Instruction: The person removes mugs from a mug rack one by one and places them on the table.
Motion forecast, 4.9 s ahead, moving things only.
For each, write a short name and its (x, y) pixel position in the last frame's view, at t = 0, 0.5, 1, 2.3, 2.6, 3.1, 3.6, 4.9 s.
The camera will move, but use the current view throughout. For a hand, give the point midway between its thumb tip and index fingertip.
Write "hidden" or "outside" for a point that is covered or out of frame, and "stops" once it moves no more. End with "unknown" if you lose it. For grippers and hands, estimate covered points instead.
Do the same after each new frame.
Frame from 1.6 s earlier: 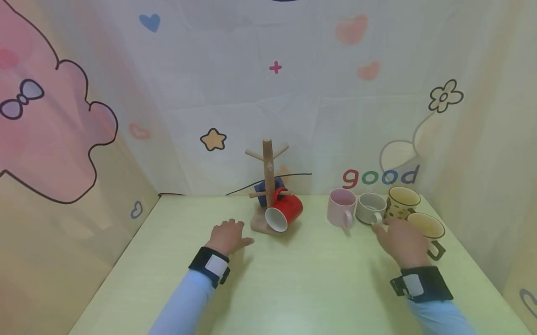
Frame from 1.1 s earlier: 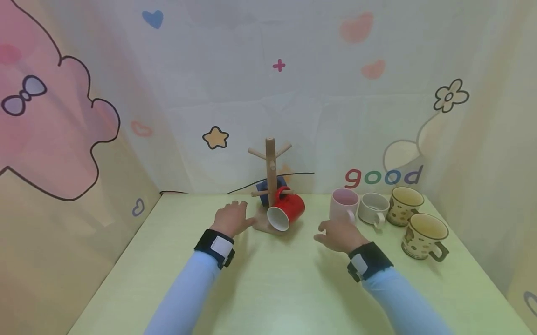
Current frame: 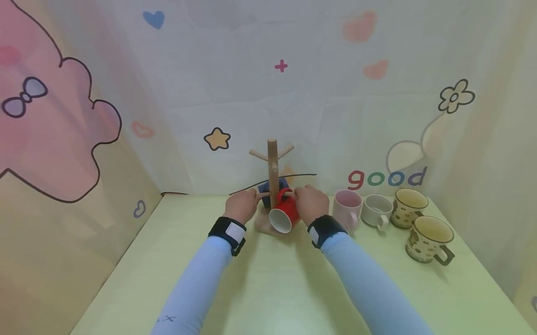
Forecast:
dark blue mug: (268, 191) (265, 192) (262, 193) (262, 195) (262, 195) (261, 199) (261, 204) (262, 213)
red mug: (285, 215) (285, 215) (291, 211) (296, 203) (296, 203) (296, 200) (292, 195) (283, 195)
left hand: (262, 198) (264, 202) (269, 205) (255, 214) (254, 214) (252, 207) (256, 192) (258, 192)
right hand: (296, 194) (297, 192) (299, 188) (266, 207) (267, 208) (274, 210) (279, 207) (291, 201)

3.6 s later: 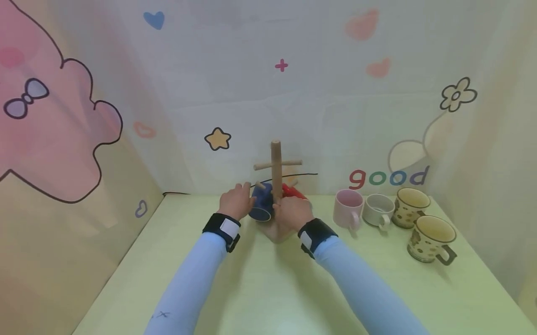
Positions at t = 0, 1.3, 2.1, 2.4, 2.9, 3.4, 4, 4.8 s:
dark blue mug: (262, 204) (263, 213) (264, 217) (264, 217) (264, 217) (263, 216) stops
red mug: (293, 195) (284, 195) (278, 194) stops
left hand: (257, 192) (259, 192) (261, 198) (262, 199) (262, 199) (261, 200) (252, 207) (249, 214)
right hand: (280, 207) (292, 201) (293, 196) (293, 195) (293, 196) (293, 196) (304, 214) (331, 257)

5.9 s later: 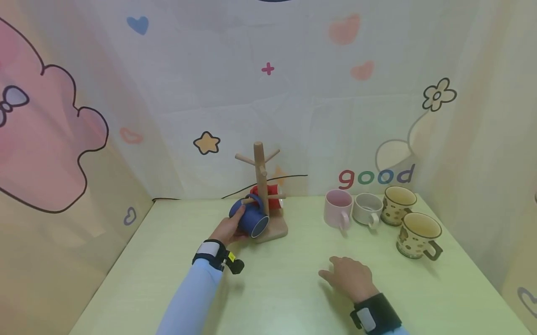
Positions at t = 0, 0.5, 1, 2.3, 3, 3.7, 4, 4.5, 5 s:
dark blue mug: (249, 218) (248, 217) (242, 215) (264, 232) (289, 233) (301, 239) (301, 240) (309, 240) (325, 241)
left hand: (247, 211) (246, 209) (240, 208) (262, 220) (292, 225) (303, 233) (303, 234) (287, 240) (261, 252)
right hand: (326, 262) (326, 262) (326, 262) (322, 258) (312, 249) (313, 250) (314, 251) (320, 250) (334, 249)

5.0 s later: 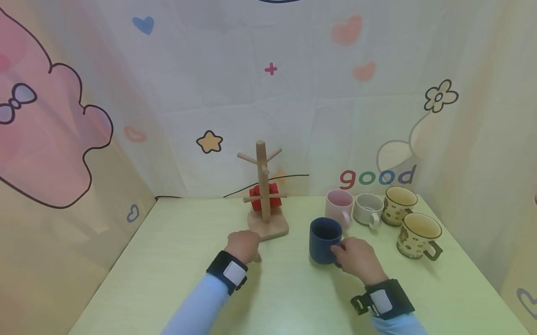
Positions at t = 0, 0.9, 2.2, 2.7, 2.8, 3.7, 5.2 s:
dark blue mug: (326, 240) (371, 234) (378, 234) stops
left hand: (262, 250) (261, 251) (262, 253) (262, 252) (261, 251) (252, 213) (258, 205)
right hand: (335, 248) (377, 245) (384, 245) (388, 240) (385, 235) (307, 233) (290, 198)

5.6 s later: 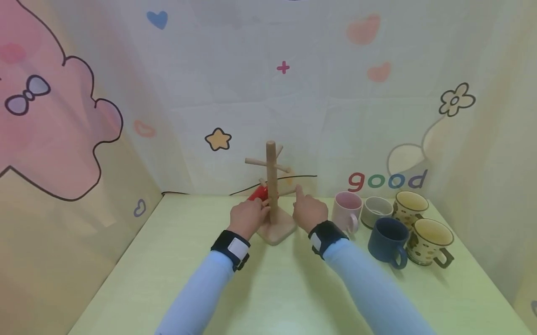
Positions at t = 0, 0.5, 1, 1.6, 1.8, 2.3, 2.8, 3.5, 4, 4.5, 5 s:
red mug: (260, 195) (267, 195) (258, 200) (261, 204) (260, 209) (259, 210) (260, 214) stops
left hand: (269, 210) (255, 218) (250, 221) (252, 216) (252, 209) (259, 191) (258, 198) (260, 203) (261, 204) (261, 204) (253, 209)
right hand: (297, 195) (267, 211) (264, 210) (279, 211) (282, 212) (284, 210) (289, 207) (292, 198) (295, 196) (297, 221) (314, 242)

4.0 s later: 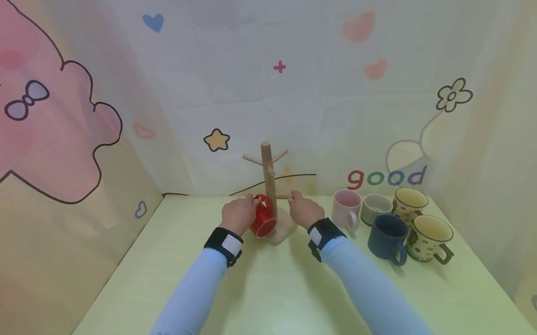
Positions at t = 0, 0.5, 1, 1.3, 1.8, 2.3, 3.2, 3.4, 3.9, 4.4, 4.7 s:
red mug: (263, 218) (260, 217) (260, 217) (260, 217) (257, 216) (258, 216) (258, 216) (258, 216) (254, 216) (244, 216) (241, 220)
left hand: (260, 203) (260, 203) (252, 209) (248, 212) (254, 214) (259, 211) (259, 208) (259, 208) (257, 207) (247, 207) (244, 212)
right hand: (294, 195) (297, 220) (313, 240) (318, 250) (321, 255) (326, 256) unknown

